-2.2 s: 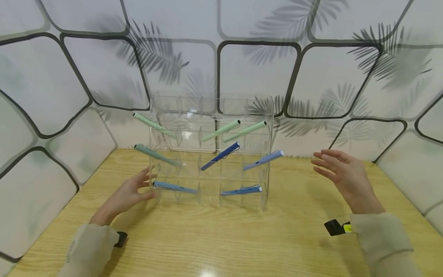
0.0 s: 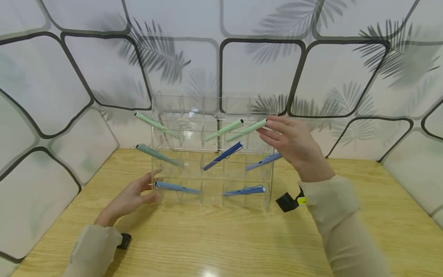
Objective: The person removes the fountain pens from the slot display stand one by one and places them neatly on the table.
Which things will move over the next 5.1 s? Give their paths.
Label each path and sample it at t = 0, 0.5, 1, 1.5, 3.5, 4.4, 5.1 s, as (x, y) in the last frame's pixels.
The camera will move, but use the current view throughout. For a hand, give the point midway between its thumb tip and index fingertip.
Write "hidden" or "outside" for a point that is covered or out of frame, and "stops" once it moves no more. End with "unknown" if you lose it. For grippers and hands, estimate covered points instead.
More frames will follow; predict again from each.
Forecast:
light green fountain pen: (248, 129) (247, 130) (254, 122) (272, 111) hidden (306, 178) (299, 188)
right hand: (264, 121) (259, 120) (268, 110) (294, 99) unknown

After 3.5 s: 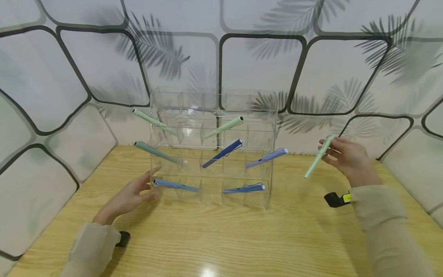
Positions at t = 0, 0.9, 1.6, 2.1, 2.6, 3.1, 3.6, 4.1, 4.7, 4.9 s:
light green fountain pen: hidden (306, 176) (299, 186) (298, 189) (299, 190) (299, 190) (299, 190) (299, 190) hidden hidden

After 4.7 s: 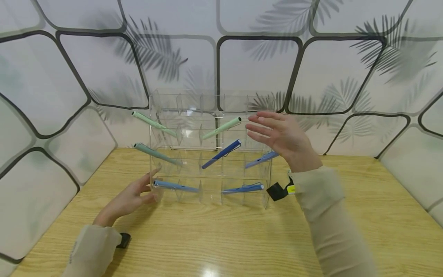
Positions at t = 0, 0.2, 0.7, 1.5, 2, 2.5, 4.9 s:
light green fountain pen: (221, 128) (221, 128) (221, 127) (220, 126) (229, 115) (239, 107) (312, 140)
right hand: (256, 116) (251, 117) (238, 117) (231, 116) (244, 106) (259, 99) (325, 124)

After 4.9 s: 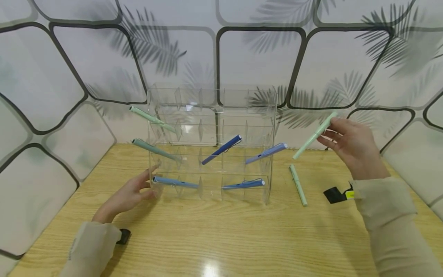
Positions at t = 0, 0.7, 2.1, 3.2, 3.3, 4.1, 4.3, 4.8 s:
light green fountain pen: (315, 136) (312, 159) (305, 183) stops
right hand: (328, 119) (311, 140) (296, 168) (298, 119) (295, 116) (237, 114) (221, 118) (194, 122)

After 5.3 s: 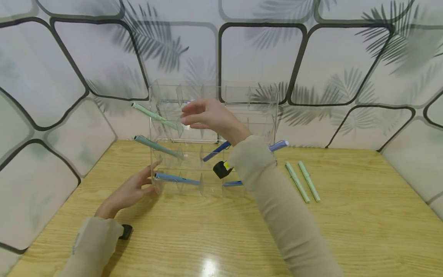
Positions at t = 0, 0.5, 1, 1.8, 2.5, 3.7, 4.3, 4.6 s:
light green fountain pen: (154, 115) (154, 115) (154, 115) (157, 115) (165, 107) (185, 100) (194, 101) (198, 106)
right hand: (182, 116) (166, 107) (157, 110) (152, 113) (159, 101) (188, 96) (199, 97) (203, 101)

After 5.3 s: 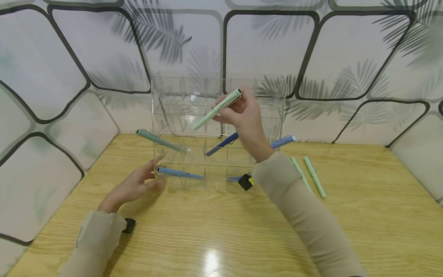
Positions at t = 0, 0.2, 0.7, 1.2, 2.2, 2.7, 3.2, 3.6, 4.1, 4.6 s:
light green fountain pen: (217, 109) (222, 112) (236, 118) (253, 125) (303, 129) (335, 128) (332, 145) (329, 158) (324, 171) (318, 173)
right hand: (222, 104) (226, 106) (240, 114) (255, 122) (307, 122) (337, 118) (331, 133) (326, 145) (319, 159) (319, 154)

